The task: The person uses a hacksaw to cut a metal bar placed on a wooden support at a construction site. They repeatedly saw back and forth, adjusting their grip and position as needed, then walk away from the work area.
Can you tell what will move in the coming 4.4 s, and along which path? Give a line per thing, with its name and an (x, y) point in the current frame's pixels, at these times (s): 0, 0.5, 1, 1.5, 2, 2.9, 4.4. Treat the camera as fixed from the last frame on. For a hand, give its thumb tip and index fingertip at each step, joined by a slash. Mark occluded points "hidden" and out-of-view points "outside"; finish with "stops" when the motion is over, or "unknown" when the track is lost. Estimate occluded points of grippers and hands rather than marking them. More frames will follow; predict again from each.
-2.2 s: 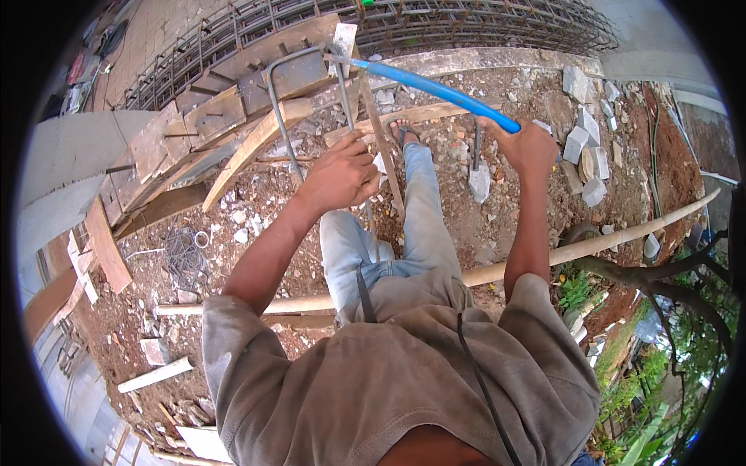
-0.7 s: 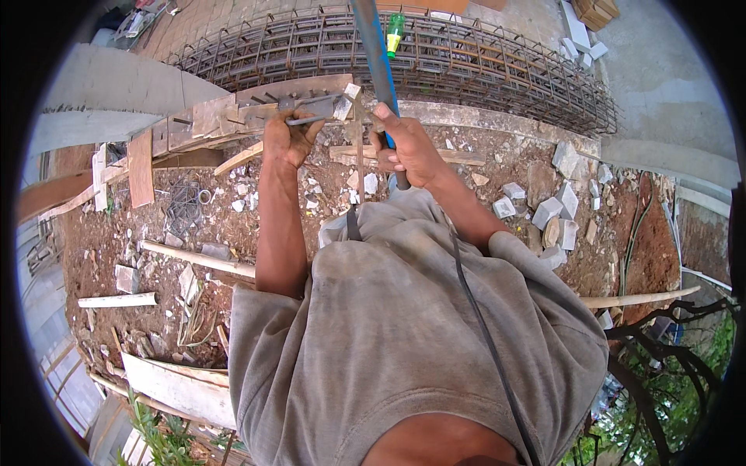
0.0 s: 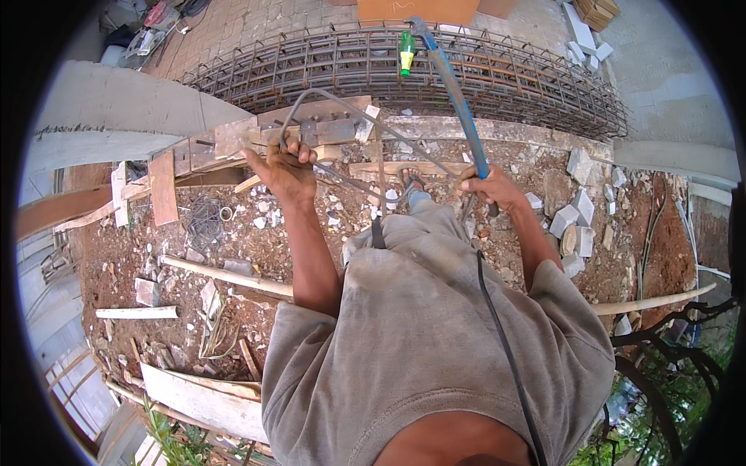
blue-handled rebar bending tool: (459, 105) (382, 85) (361, 89) (381, 84) (453, 121) (397, 98) (397, 93)
bent rectangular rebar stirrup: (373, 151) (348, 150) (328, 144) (331, 148) (324, 153) (320, 157) (317, 148)
left hand: (250, 146)/(290, 146) (264, 176)/(291, 166) (272, 153)/(278, 159) (270, 150)/(279, 160) (270, 151)/(276, 164) (267, 153)/(276, 169) (433, 159)/(435, 134)
right hand: (462, 184)/(460, 179) (424, 125)/(425, 120) (395, 122)/(402, 118) (400, 123)/(410, 126) (476, 126)/(498, 124) (419, 63)/(430, 38) (421, 64)/(432, 40)

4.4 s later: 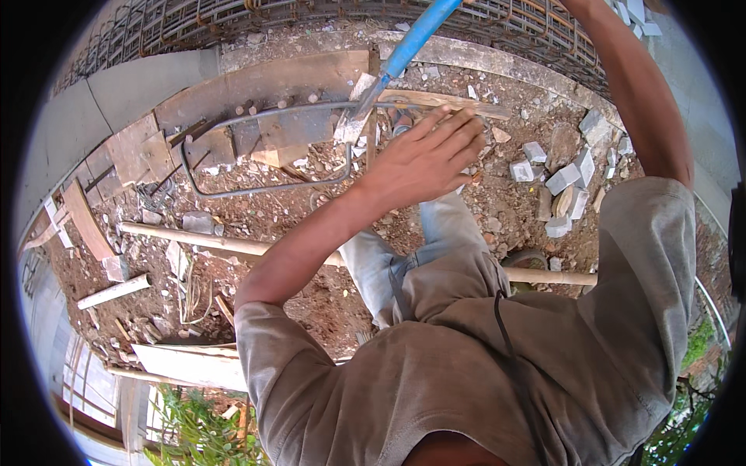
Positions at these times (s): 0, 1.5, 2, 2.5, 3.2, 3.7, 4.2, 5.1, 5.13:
blue-handled rebar bending tool: (417, 35) (421, 49) (442, 59) (447, 62) (474, 93) (489, 104) (470, 139) (463, 148) (462, 145)
bent rectangular rebar stirrup: (266, 149) (269, 141) (274, 135) (268, 139) (272, 133) stops
left hand: (467, 177)/(481, 139) (280, 170)/(189, 160) (273, 163)/(193, 157) (452, 178)/(453, 136) (439, 186)/(410, 173) (430, 191)/(399, 179) (390, 207)/(368, 187) (378, 224)/(358, 196) (379, 221)/(359, 193)
right hand: outside (490, 5)/outside (513, 50)/(563, 40) (514, 49)/(562, 33) (519, 105)/(567, 102) (525, 123)/(568, 133) (487, 169)/(525, 182) (481, 184)/(518, 195) (482, 182)/(519, 195)

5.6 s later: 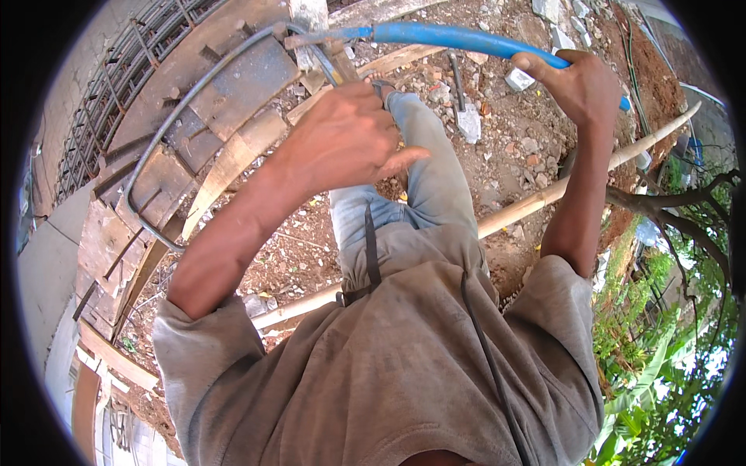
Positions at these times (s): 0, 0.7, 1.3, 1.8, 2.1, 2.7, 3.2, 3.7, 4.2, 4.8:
blue-handled rebar bending tool: (464, 38) (461, 59) (465, 57) (472, 51) (473, 49) (443, 62) (447, 61) (440, 58) (435, 46) outside
bent rectangular rebar stirrup: (227, 128) (230, 130) (224, 129) (227, 141) (235, 142) (234, 149) (230, 142) (229, 135) (229, 137) (209, 152)
left hand: (419, 155)/(368, 144) (396, 160)/(362, 150) (393, 154)/(360, 146) (339, 152)/(344, 159) (286, 140)/(320, 136) (354, 134)/(378, 153) (346, 114)/(373, 141) (337, 110)/(357, 145) (329, 123)/(356, 127) (200, 241)/(242, 185)
right hand: (509, 66)/(556, 79) (502, 79)/(557, 90) (504, 90)/(557, 103) (506, 71)/(556, 86) (521, 78)/(544, 75) (518, 63)/(526, 71) (533, 78)/(549, 91) (520, 102)/(545, 107) (516, 82)/(532, 76) (418, 11)/(427, 21)

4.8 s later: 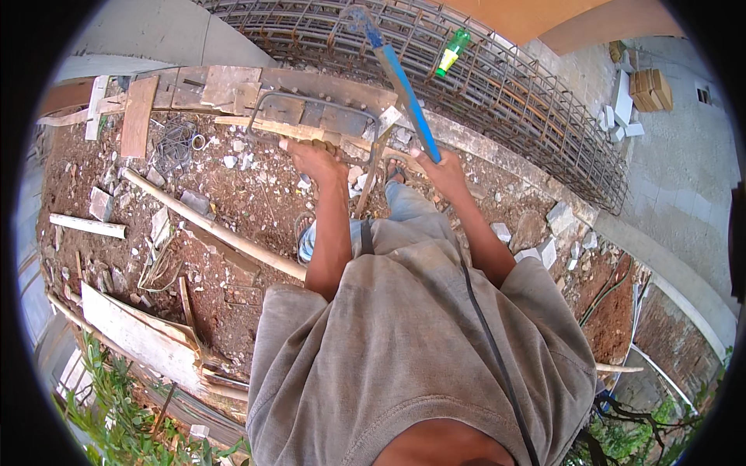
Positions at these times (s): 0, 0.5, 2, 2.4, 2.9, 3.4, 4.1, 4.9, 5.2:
blue-handled rebar bending tool: (403, 91) (382, 56) (398, 91) (416, 96) (440, 171) (430, 172) stops
bent rectangular rebar stirrup: (315, 126) (317, 103) (349, 172) (342, 156) (340, 157) (339, 156) (338, 147) stops
left hand: (278, 143)/(310, 147) (272, 109)/(315, 121) (321, 157)/(328, 175) (321, 138)/(321, 149) (320, 142)/(321, 155) (320, 138)/(317, 152) (319, 130)/(315, 149) stops
right hand: (414, 155)/(421, 161) (387, 108)/(394, 120) (380, 142)/(385, 138) (393, 141)/(398, 144) (461, 203)/(474, 208) (445, 198)/(459, 206) (440, 209)/(460, 227) stops

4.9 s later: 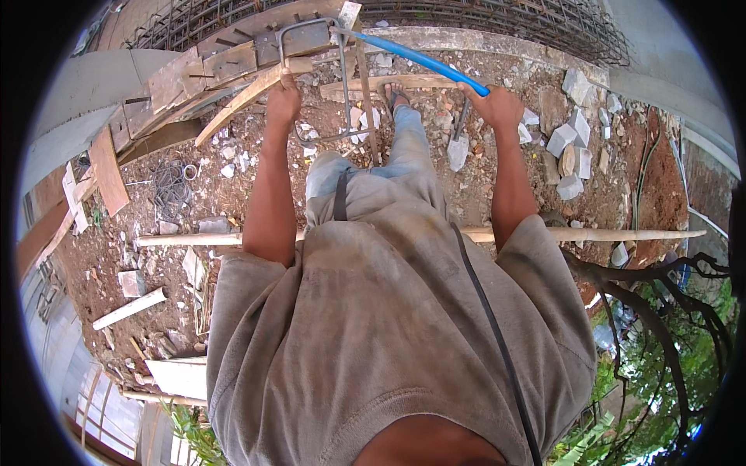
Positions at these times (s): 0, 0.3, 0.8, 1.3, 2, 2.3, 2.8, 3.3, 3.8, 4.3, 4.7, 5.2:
blue-handled rebar bending tool: (422, 59) (421, 58) (426, 54) (426, 52) (427, 55) (425, 58) (437, 49) outside outside outside hidden outside
bent rectangular rebar stirrup: (315, 79) (314, 78) (319, 80) (317, 81) (314, 74) (313, 74) (318, 79) (349, 65) (358, 38) outside (367, 82) (367, 59)
left hand: (288, 69)/(291, 94) (285, 68)/(297, 96) (289, 81)/(301, 105) (284, 81)/(297, 105) (284, 75)/(294, 100) (287, 74)/(299, 100) (288, 77)/(297, 100) (285, 46)/(284, 47) (275, 40)/(286, 32) (219, 14)/(260, 21) outside (388, 63)/(356, 23)
right hand: (458, 87)/(486, 100) (457, 89)/(486, 104) (465, 82)/(497, 94) (474, 83)/(498, 91) (474, 90)/(498, 97) (470, 96)/(496, 104) (488, 84)/(510, 87) (416, 84)/(410, 46) (419, 29)/(411, 17) outside outside outside

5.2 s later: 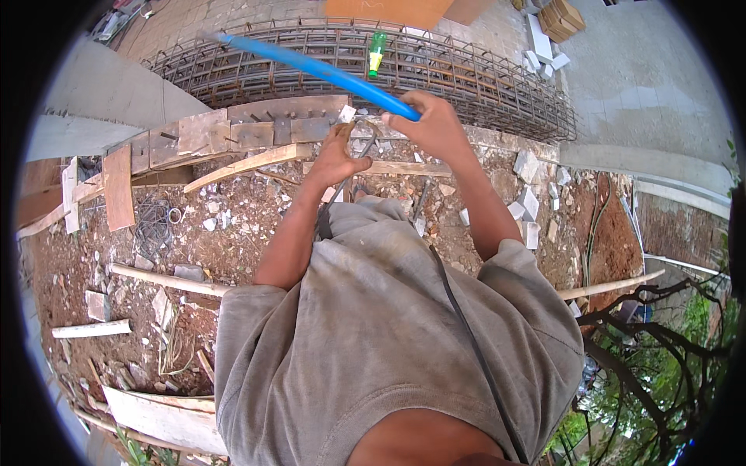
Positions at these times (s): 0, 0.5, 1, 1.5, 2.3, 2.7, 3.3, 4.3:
blue-handled rebar bending tool: (326, 72) (570, 80) (579, 152) (576, 168) (497, 56) (441, 57) (432, 47) (434, 62)
bent rectangular rebar stirrup: (356, 157) (334, 147) (333, 138) (317, 114) stops
left hand: (370, 163)/(351, 126) (362, 161)/(358, 119) (359, 156)/(376, 125) (341, 111)/(343, 103) (353, 101)/(335, 114) (355, 97)/(336, 112) (354, 96)/(338, 111) (345, 92)/(330, 110)
right hand: (390, 125)/(399, 112) (556, 66)/(528, 82) (593, 153)/(560, 148) (583, 157)/(550, 155) (550, 27)/(518, 56) outside/(481, 20) outside (492, 5)/(454, 32)

